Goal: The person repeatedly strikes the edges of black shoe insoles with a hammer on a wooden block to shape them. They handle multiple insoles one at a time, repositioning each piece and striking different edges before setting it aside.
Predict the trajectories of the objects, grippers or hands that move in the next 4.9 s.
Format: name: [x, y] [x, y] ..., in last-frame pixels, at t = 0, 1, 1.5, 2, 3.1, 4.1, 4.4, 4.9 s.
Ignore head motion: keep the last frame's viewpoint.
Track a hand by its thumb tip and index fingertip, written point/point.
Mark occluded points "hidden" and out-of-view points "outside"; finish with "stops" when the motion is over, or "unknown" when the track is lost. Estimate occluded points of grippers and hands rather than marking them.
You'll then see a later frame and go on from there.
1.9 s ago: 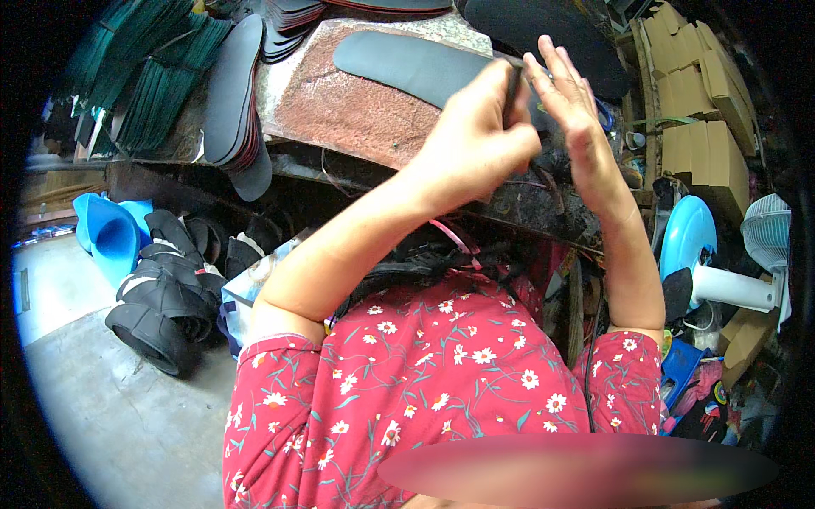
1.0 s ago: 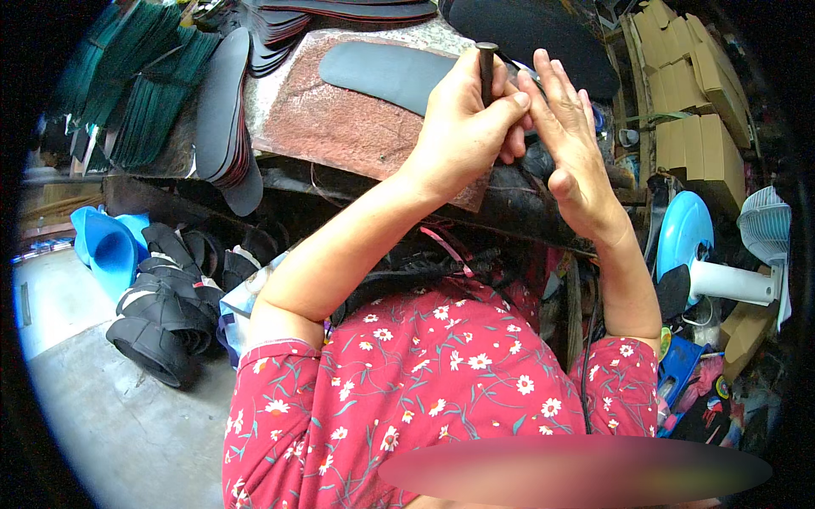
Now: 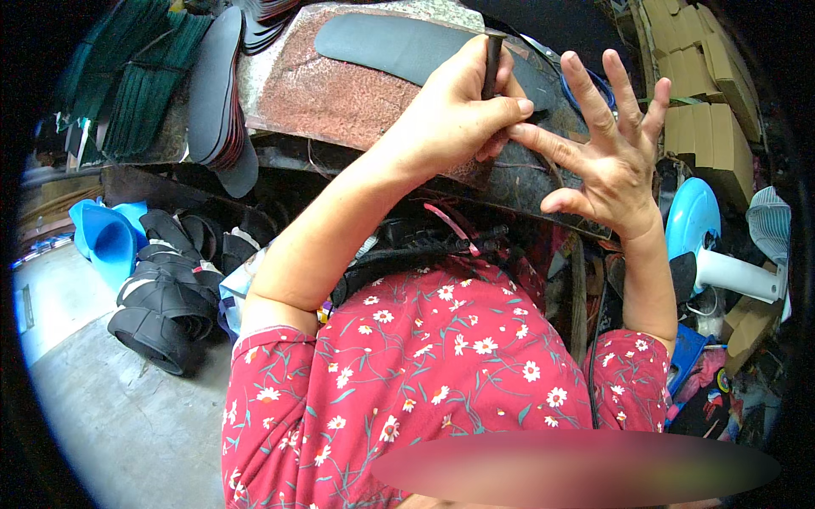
metal hole punch: [492, 67] [331, 11] outside [308, 7] [349, 0] outside [344, 0] outside
claw hammer: hidden [631, 112] [553, 55] [542, 56] [540, 55] outside outside outside
black insole with red underside: [414, 53] [445, 63] [416, 50] [416, 51] [432, 59] stops
left hand: [538, 101]/[504, 80] [375, 49]/[328, 13] [361, 37]/[306, 11] [324, 1]/outside outside outside outside [405, 5]/outside
right hand: [536, 213]/[521, 117] [634, 137]/[618, 135] [565, 83]/[557, 76] [556, 85]/[560, 67] [550, 80]/[551, 63] outside [520, 26]/outside outside

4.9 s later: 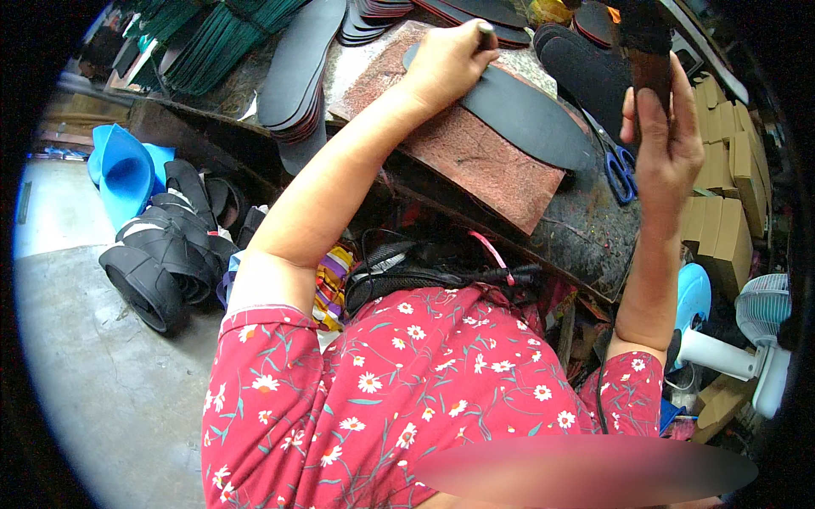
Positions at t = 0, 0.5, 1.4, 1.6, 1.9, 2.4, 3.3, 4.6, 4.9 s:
metal hole punch: [485, 41] [460, 34] [486, 40] [482, 45] [519, 57] [508, 54] [528, 59] [481, 42] [477, 41]
claw hammer: [651, 61] [596, 87] [588, 93] [590, 108] [663, 101] [682, 107] [595, 112] [643, 75] [605, 93]
left hand: [497, 53]/[487, 43] [474, 35]/[469, 36] [502, 49]/[489, 42] [499, 48]/[491, 46] [524, 68]/[514, 54] [527, 65]/[515, 55] [542, 70]/[528, 58] [499, 50]/[487, 43] [505, 47]/[494, 42]
right hand: [630, 93]/[643, 50] [599, 112]/[605, 80] [594, 118]/[601, 87] [596, 129]/[601, 102] [637, 123]/[650, 82] [659, 127]/[671, 88] [601, 135]/[609, 104] [641, 110]/[648, 71] [606, 115]/[615, 82]

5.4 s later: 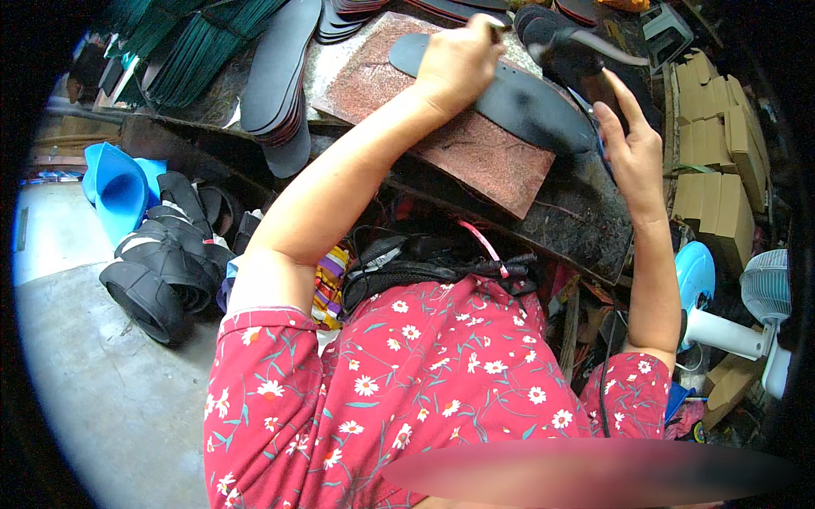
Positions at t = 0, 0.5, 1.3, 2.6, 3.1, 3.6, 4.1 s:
metal hole punch: [494, 36] [522, 47] [485, 34] [468, 30] [471, 33] [474, 33] [517, 44]
claw hammer: [593, 81] [600, 86] [587, 86] [668, 61] [625, 66] [603, 83] [603, 81]
left hand: [502, 43]/[488, 34] [517, 59]/[513, 43] [502, 31]/[492, 28] [485, 39]/[474, 34] [483, 35]/[476, 36] [495, 37]/[485, 36] [523, 60]/[513, 46]
right hand: [600, 105]/[609, 71] [623, 104]/[629, 66] [596, 107]/[598, 79] [660, 89]/[664, 49] [632, 94]/[632, 58] [611, 104]/[613, 77] [600, 107]/[602, 79]

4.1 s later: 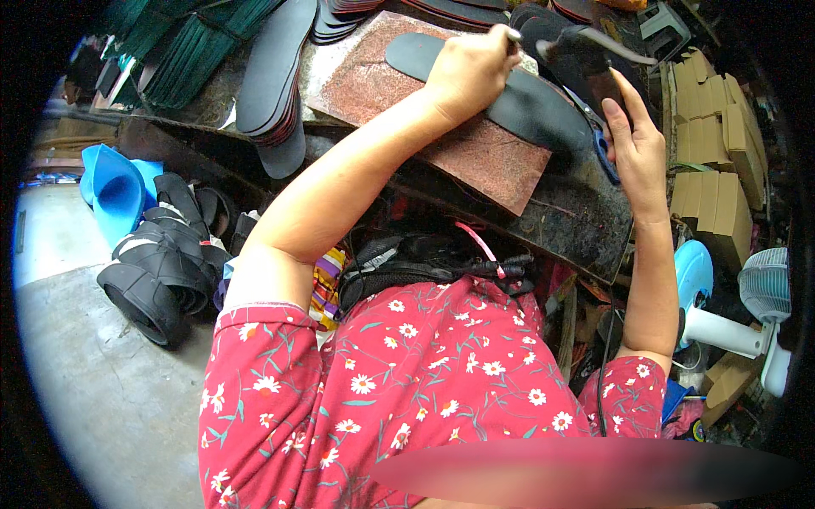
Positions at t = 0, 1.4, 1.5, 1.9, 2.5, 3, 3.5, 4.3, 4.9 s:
metal hole punch: [512, 43] [457, 26] [458, 28] [507, 42] [515, 48] [453, 30] [494, 36] [444, 15] [497, 40]
claw hammer: [599, 79] [582, 69] [595, 74] [585, 73] [593, 75] [573, 87] [584, 67] [585, 93] [646, 58]
left hand: [518, 58]/[508, 45] [486, 35]/[472, 31] [476, 27]/[467, 31] [505, 50]/[492, 35] [516, 59]/[503, 42] [468, 30]/[459, 33] [495, 44]/[480, 33] [465, 16]/[459, 20] [505, 54]/[491, 40]
right hand: [596, 105]/[598, 77] [590, 88]/[594, 58] [602, 93]/[604, 63] [601, 95]/[606, 60] [604, 97]/[607, 67] [586, 101]/[586, 77] [596, 91]/[600, 60] [593, 113]/[594, 88] [630, 85]/[633, 45]

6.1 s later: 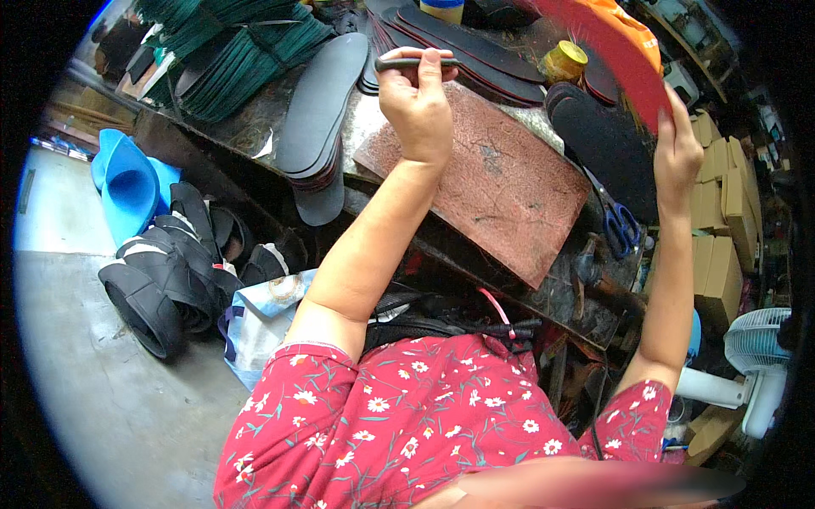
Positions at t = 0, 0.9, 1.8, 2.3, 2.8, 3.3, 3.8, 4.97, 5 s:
metal hole punch: [418, 62] [468, 86] [469, 85] [485, 83] [493, 90] [493, 89] [520, 96] [519, 104] [516, 103]
claw hammer: [609, 288] [609, 288] [609, 288] [611, 284] [652, 166] [589, 169] [609, 160] [628, 183] [630, 182]
black insole with red underside: [614, 51] [527, 86] stops
black insole: [605, 146] [606, 148] [540, 181] [545, 192] stops
left hand: [433, 49]/[428, 54] [487, 85]/[480, 84] [487, 84]/[480, 83] [501, 88]/[493, 86] [514, 100]/[503, 91] [510, 92]/[502, 92] [528, 106]/[516, 96] [546, 121]/[537, 113] [543, 116]/[533, 112]
right hand: [654, 111]/[651, 83] [640, 195]/[660, 179] [587, 188]/[589, 189] [606, 296]/[615, 271] [657, 177]/[650, 152] [594, 171]/[596, 155] [607, 162]/[614, 140] [622, 182]/[627, 160] [627, 183]/[631, 162]

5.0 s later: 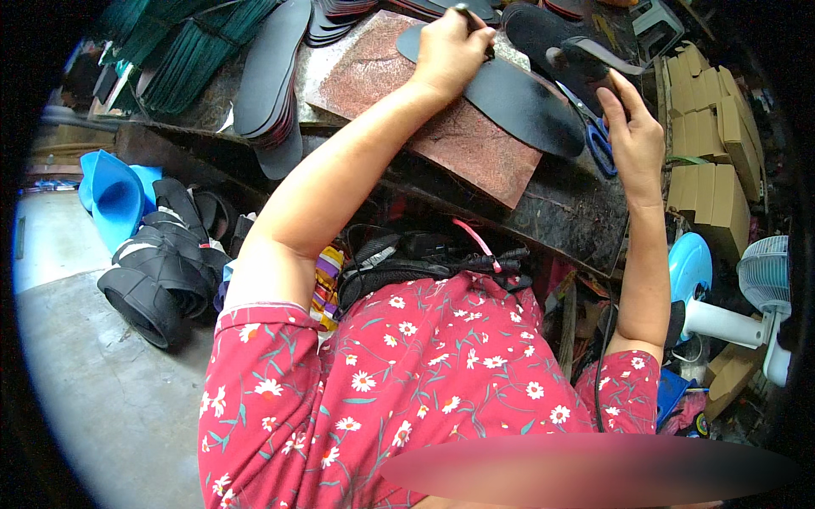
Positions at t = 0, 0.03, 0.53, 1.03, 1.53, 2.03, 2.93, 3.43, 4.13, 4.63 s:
metal hole punch: [475, 28] [471, 28] [482, 30] [518, 45] [442, 19] [484, 25] [473, 24] [478, 27] [515, 42] [441, 7]
claw hammer: [601, 81] [604, 81] [610, 87] [603, 77] [578, 88] [562, 49] [663, 57] [659, 65] [664, 80] [580, 89]
left hand: [507, 40]/[497, 34] [502, 36]/[492, 33] [506, 40]/[497, 36] [525, 56]/[512, 46] [464, 21]/[454, 20] [483, 31]/[471, 25] [490, 33]/[479, 27] [496, 36]/[484, 33] [524, 57]/[509, 42] [465, 14]/[455, 14]
right hand: [599, 89]/[603, 69] [606, 90]/[607, 71] [612, 97]/[615, 76] [599, 91]/[602, 73] [583, 93]/[584, 81] [573, 53]/[575, 29] [650, 75]/[647, 43] [657, 84]/[656, 53] [646, 89]/[647, 53] [586, 96]/[589, 82]

